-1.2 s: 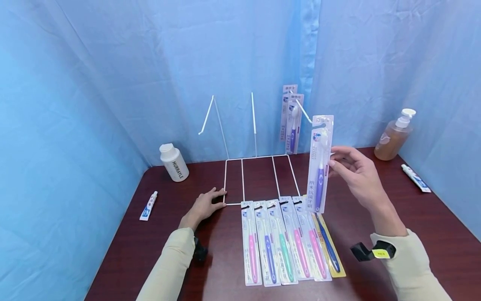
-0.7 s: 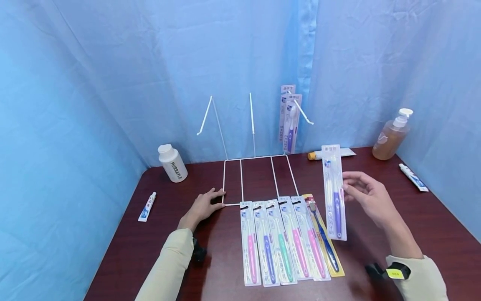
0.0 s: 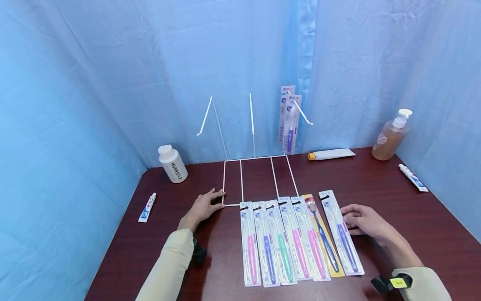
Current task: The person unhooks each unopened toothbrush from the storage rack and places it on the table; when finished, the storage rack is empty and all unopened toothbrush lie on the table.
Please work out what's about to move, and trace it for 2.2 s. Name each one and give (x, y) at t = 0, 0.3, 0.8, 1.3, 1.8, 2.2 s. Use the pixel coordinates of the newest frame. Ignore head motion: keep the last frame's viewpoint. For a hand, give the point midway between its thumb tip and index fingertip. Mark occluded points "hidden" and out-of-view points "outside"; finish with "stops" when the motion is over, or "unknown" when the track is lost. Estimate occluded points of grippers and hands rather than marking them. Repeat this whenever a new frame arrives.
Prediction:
right hand: (344, 214) (341, 216) (328, 183) (310, 143) (300, 126) (298, 125)

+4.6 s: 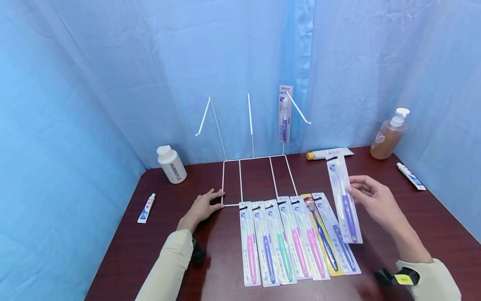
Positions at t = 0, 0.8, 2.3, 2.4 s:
packaged purple toothbrush: (344, 200) (353, 228) stops
right hand: (349, 184) (353, 212) (302, 128) (301, 124)

